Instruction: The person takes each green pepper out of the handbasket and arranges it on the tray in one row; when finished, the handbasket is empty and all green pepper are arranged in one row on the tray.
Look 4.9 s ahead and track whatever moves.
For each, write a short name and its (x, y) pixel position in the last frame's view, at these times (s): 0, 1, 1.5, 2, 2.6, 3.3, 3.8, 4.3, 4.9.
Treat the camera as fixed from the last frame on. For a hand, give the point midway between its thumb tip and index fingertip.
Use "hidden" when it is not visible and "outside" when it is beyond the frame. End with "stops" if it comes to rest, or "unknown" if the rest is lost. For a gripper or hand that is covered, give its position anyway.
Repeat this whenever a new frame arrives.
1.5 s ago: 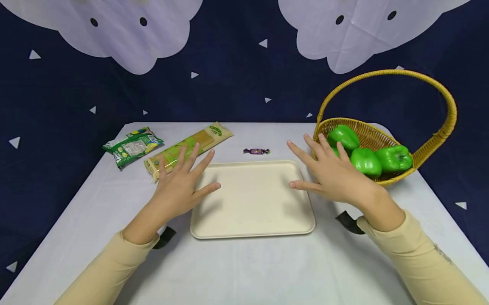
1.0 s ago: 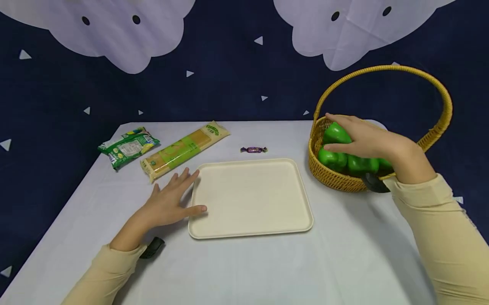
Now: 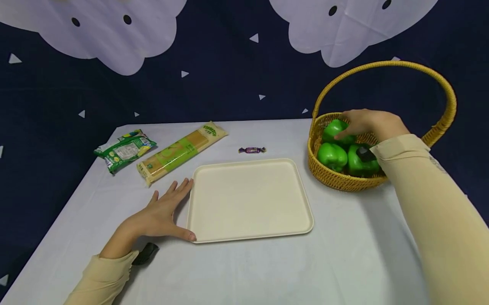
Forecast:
green bell pepper: (337, 132) (338, 132) (341, 132) (341, 132) (344, 132) (353, 127) (349, 125) (334, 128) (289, 139)
right hand: (340, 126) (339, 128) (341, 131) (344, 127) (350, 127) (359, 122) (355, 122) (340, 125) (297, 137)

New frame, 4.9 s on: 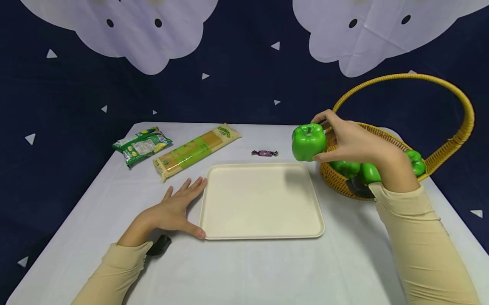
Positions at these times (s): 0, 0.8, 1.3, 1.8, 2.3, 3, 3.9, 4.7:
green bell pepper: (309, 141) (255, 158) (236, 166) (227, 170) (222, 172) (217, 172) stops
right hand: (314, 142) (260, 157) (241, 165) (231, 169) (226, 171) (223, 169) (220, 172) (226, 171)

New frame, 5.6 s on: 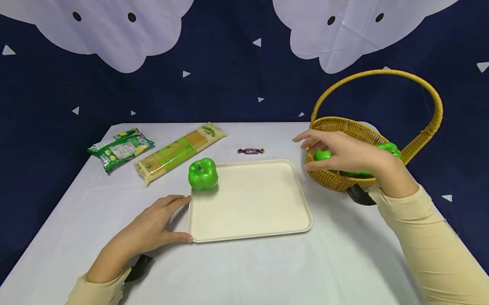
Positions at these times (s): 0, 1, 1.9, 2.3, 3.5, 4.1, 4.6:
green bell pepper: (325, 157) (327, 158) (328, 156) (328, 156) (324, 147) (322, 142) (318, 136)
right hand: (299, 156) (329, 157) (332, 156) (331, 156) (328, 147) (325, 142) (321, 138)

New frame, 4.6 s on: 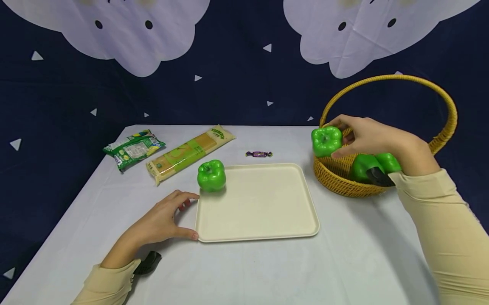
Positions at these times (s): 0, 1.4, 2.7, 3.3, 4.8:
green bell pepper: (326, 141) (269, 153) (246, 172) stops
right hand: (330, 143) (274, 154) (251, 171) (249, 172) (274, 163)

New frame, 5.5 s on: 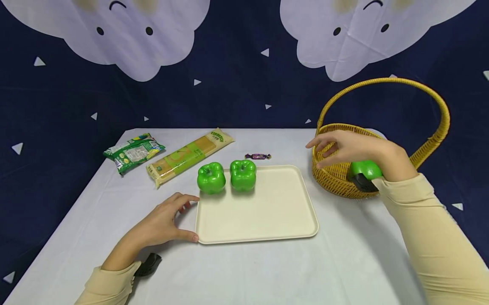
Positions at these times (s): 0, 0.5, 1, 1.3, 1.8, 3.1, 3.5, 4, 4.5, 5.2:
green bell pepper: (366, 170) (366, 170) (366, 170) (364, 169) (359, 170) (348, 167) (347, 168) stops
right hand: (313, 158) (334, 158) (353, 162) (360, 167) (361, 171) (352, 164) (351, 163) (350, 165) (348, 166) (347, 168)

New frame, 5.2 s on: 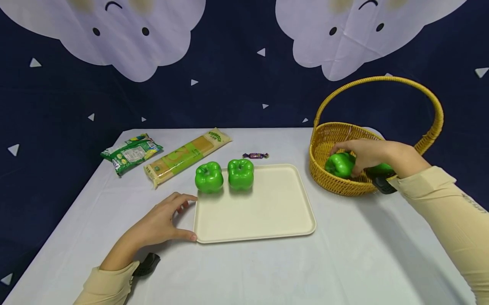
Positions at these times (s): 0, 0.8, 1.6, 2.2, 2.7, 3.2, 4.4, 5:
green bell pepper: (340, 165) (341, 160) (332, 152) (320, 148) (307, 150) (296, 155) (275, 168) (271, 171)
right hand: (343, 167) (343, 161) (336, 152) (325, 149) (313, 149) (302, 155) (282, 167) (278, 170)

